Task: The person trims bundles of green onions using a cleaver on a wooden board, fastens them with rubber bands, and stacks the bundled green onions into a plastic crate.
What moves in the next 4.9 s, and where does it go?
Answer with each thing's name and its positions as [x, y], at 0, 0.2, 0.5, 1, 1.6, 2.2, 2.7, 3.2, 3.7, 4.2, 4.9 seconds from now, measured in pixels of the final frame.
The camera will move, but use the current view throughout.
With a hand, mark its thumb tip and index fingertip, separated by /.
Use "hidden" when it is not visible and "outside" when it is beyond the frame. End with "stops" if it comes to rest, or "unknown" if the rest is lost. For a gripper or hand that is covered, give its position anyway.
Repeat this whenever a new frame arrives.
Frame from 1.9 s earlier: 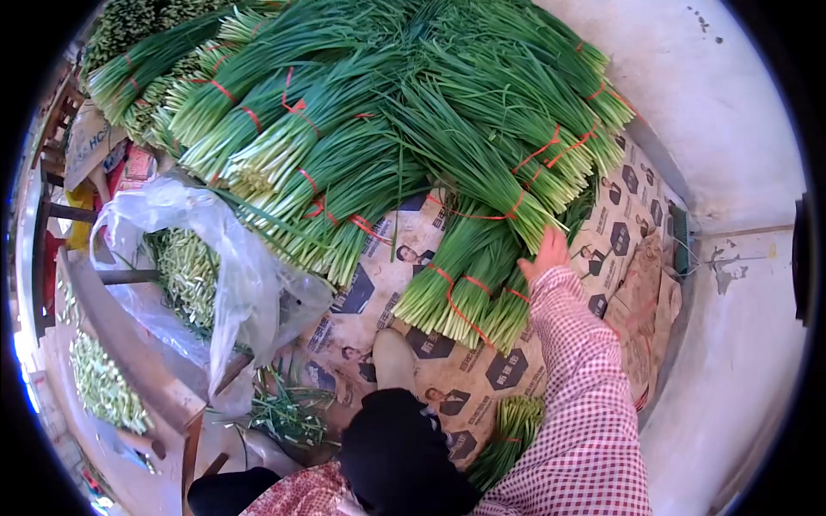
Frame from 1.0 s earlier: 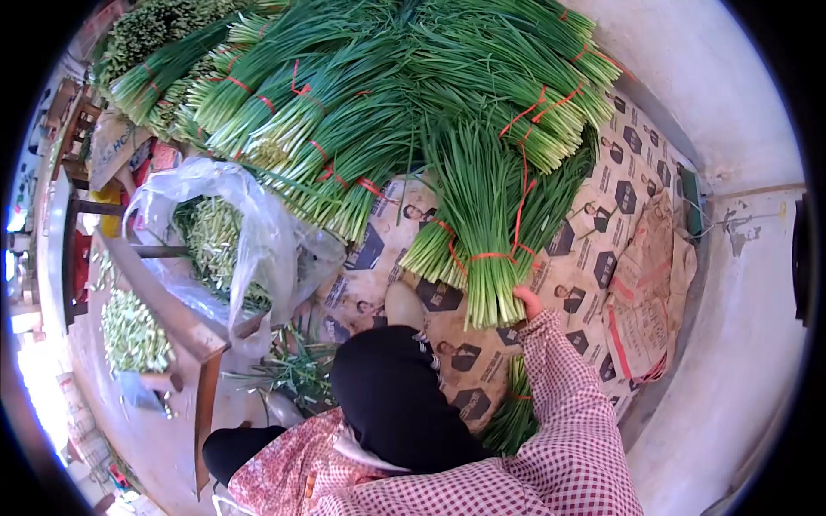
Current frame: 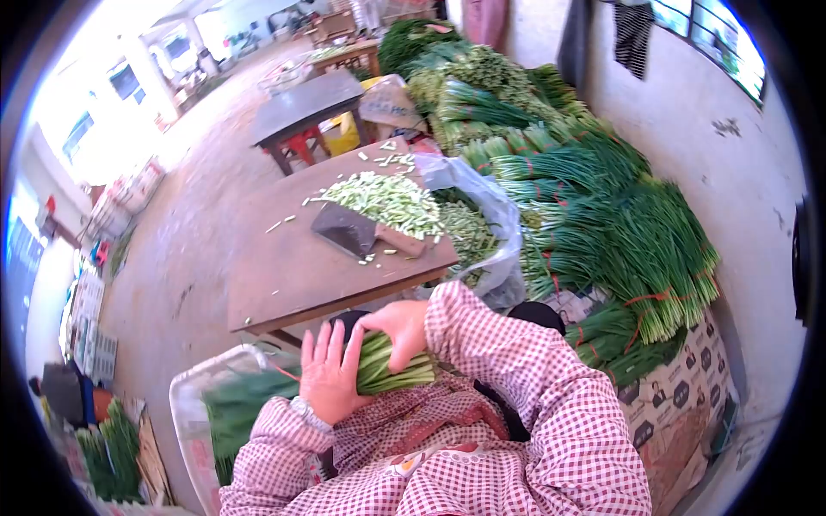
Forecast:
large green onion bundle with red tie: [290, 384] [293, 384] [297, 367] [287, 367] [270, 303] [291, 287] [277, 302] [270, 314] [271, 312] [273, 311] [265, 315]
cleaver with wooden handle: [359, 232] [359, 232] [355, 231] [351, 236] [390, 217] [379, 229] [380, 232] [363, 249] [361, 252] [347, 249] [348, 236]
left hand: [373, 395]/[357, 327] [356, 387]/[320, 328] [333, 366]/[297, 317] [309, 363]/[285, 314] [312, 303]/[284, 247] [337, 283]/[311, 249] [338, 281]/[320, 258] [334, 277]/[320, 263] [331, 275]/[321, 263] stops
right hand: [395, 368]/[356, 335] [358, 330]/[338, 297] [401, 254]/[396, 234] [391, 260]/[389, 247] [395, 251]/[400, 230] [387, 260]/[388, 248] [390, 254]/[391, 241] [385, 269]/[379, 250] [386, 269]/[386, 252] [365, 261]/[364, 242] [352, 253]/[355, 235]

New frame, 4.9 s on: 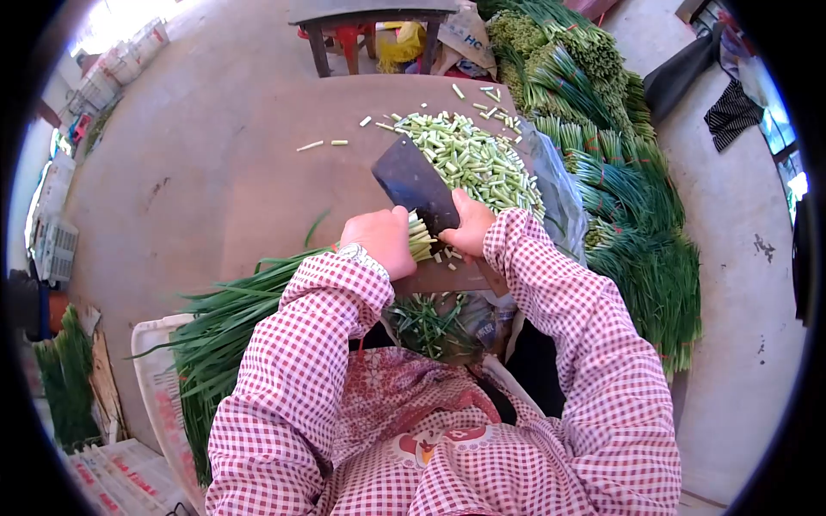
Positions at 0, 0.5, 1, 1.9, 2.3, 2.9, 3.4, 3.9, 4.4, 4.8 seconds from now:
large green onion bundle with red tie: [284, 284] [318, 377] [332, 377] [397, 292] [394, 302] [391, 319] [386, 313] [365, 298] [380, 346] [405, 363]
cleaver with wooden handle: [429, 200] [449, 205] stops
left hand: [400, 258]/[390, 231] [428, 395]/[436, 355] [306, 397]/[323, 377] [413, 323]/[434, 305] [406, 336]/[430, 313] [413, 366]/[429, 341] [410, 359]/[421, 339] [401, 364]/[408, 333] [349, 489]/[354, 420] [385, 442]/[350, 355]
right hand: [441, 235]/[444, 207] [407, 290]/[406, 260] [433, 403]/[402, 357] [499, 397]/[499, 370] [484, 395]/[473, 382] [474, 404]/[477, 389] [455, 397]/[466, 396] [454, 405]/[458, 393] [429, 387]/[381, 356] [427, 421]/[389, 381]

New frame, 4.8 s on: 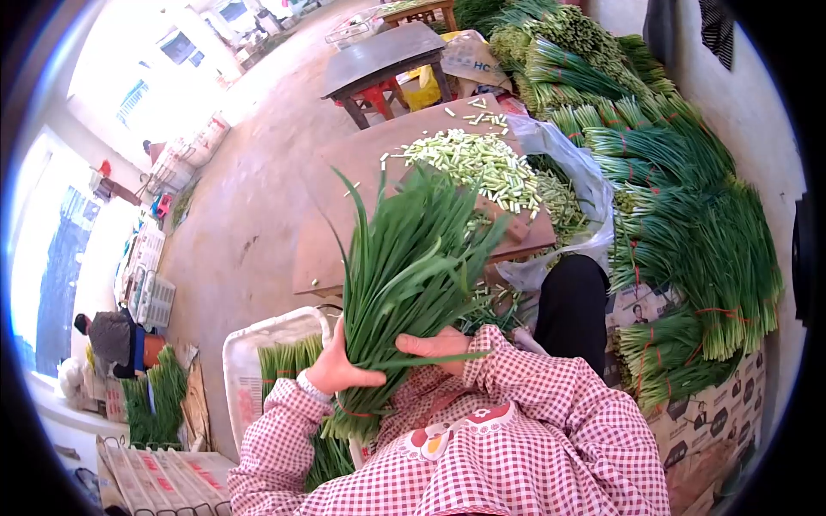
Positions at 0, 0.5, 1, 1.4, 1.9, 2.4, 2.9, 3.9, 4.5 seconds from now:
large green onion bundle with red tie: [394, 303] [412, 308] [431, 316] [422, 329] [387, 318] [399, 327] [377, 316] [427, 326] [427, 325]
left hand: [385, 380]/[361, 306] [390, 343]/[389, 322] [407, 342]/[401, 320] [407, 352]/[399, 332] [362, 336]/[359, 319] [362, 342]/[360, 325] [343, 341]/[340, 323] [382, 352]/[380, 330] [383, 348]/[383, 328]
right hand: [398, 340]/[381, 317] [441, 317]/[435, 294] [537, 207]/[530, 187] [435, 241]/[428, 232] [484, 347]/[486, 331] [442, 336]/[438, 318] [468, 320]/[456, 314] [533, 265]/[531, 263] [517, 234]/[514, 236]

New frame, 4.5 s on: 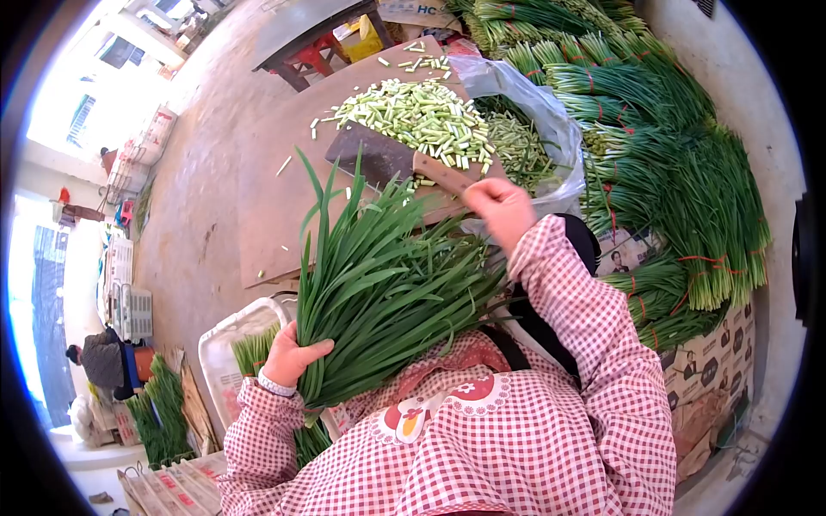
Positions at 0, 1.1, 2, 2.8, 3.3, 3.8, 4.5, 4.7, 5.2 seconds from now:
large green onion bundle with red tie: [374, 310] [318, 302] [412, 348] [397, 331] [382, 338] [376, 335] [362, 321] stops
left hand: [329, 344]/[328, 320] [304, 370]/[279, 352] [378, 376]/[354, 327] [363, 359]/[355, 336] [352, 351]/[345, 332] stops
right hand: [463, 198]/[461, 199] [432, 304]/[427, 299] [476, 268]/[450, 252] [434, 300]/[446, 288] [437, 327]/[435, 317] [436, 334]/[417, 320] [394, 362]/[380, 349] [392, 371]/[384, 357] [382, 376]/[384, 369]

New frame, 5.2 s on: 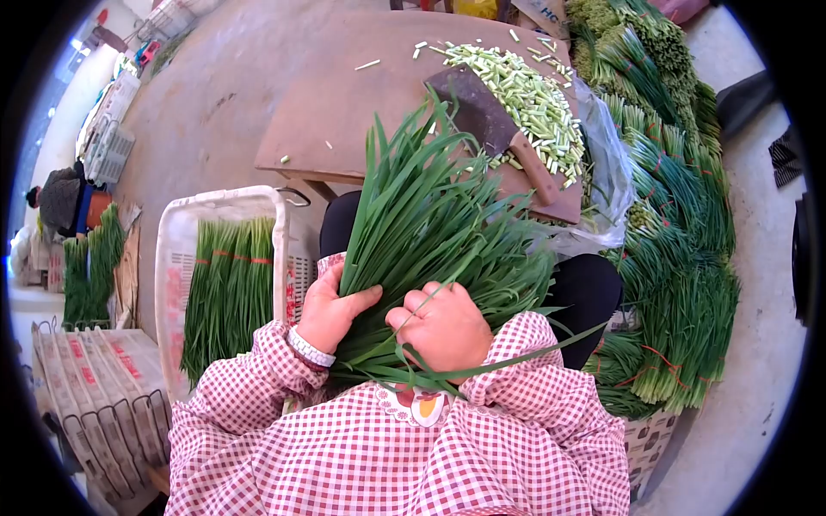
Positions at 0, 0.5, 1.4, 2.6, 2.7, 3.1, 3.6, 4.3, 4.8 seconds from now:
large green onion bundle with red tie: [407, 264] [406, 269] [409, 282] [391, 273] [394, 267] [415, 267] [397, 271] [413, 280] [423, 278]
left hand: [376, 290]/[372, 263] [375, 290]/[372, 265] [378, 288]/[376, 260] [360, 269]/[358, 247] [359, 263]/[358, 242] [397, 352]/[389, 228] [386, 302]/[380, 261] [401, 308]/[390, 264] [403, 306]/[392, 263]
right hand: [403, 335]/[407, 327] [426, 305]/[429, 299] [495, 272]/[494, 270] [560, 270]/[575, 242] [536, 315]/[538, 282] [443, 318]/[428, 298] [472, 277]/[470, 255] [485, 231]/[485, 211] [505, 229]/[506, 214]

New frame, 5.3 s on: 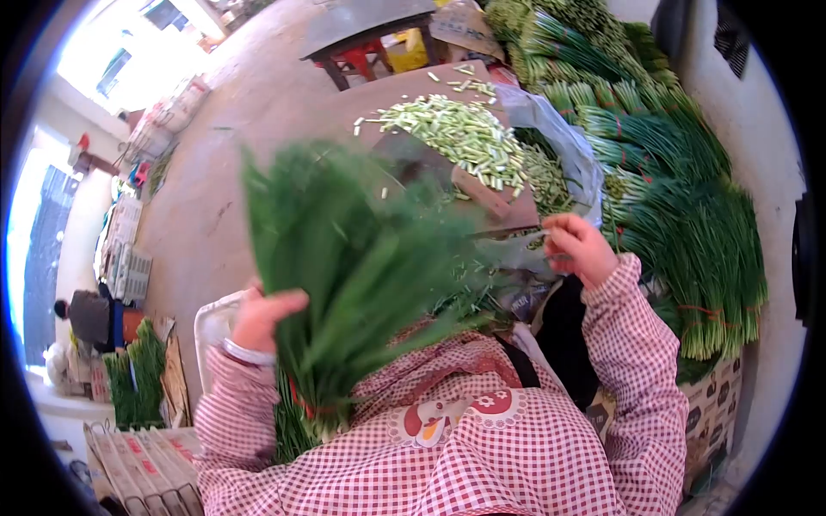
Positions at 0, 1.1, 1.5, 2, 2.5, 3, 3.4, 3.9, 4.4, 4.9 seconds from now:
large green onion bundle with red tie: [342, 290] hidden outside [555, 508] [555, 508] [555, 508] [555, 508] hidden hidden hidden
slim green onion bundle with red tie: hidden [665, 381] [665, 381] [665, 381] [665, 381] [663, 373] [663, 405] [713, 337] [340, 342] [302, 292]
left hand: [298, 297]/[298, 268] [627, 339]/[635, 336] [526, 268]/[522, 268] [531, 325]/[527, 314] [466, 334]/[473, 327] [488, 346]/[491, 336] [479, 354]/[482, 343] [488, 346]/[486, 336] [421, 355]/[405, 277] [365, 328]/[333, 270]

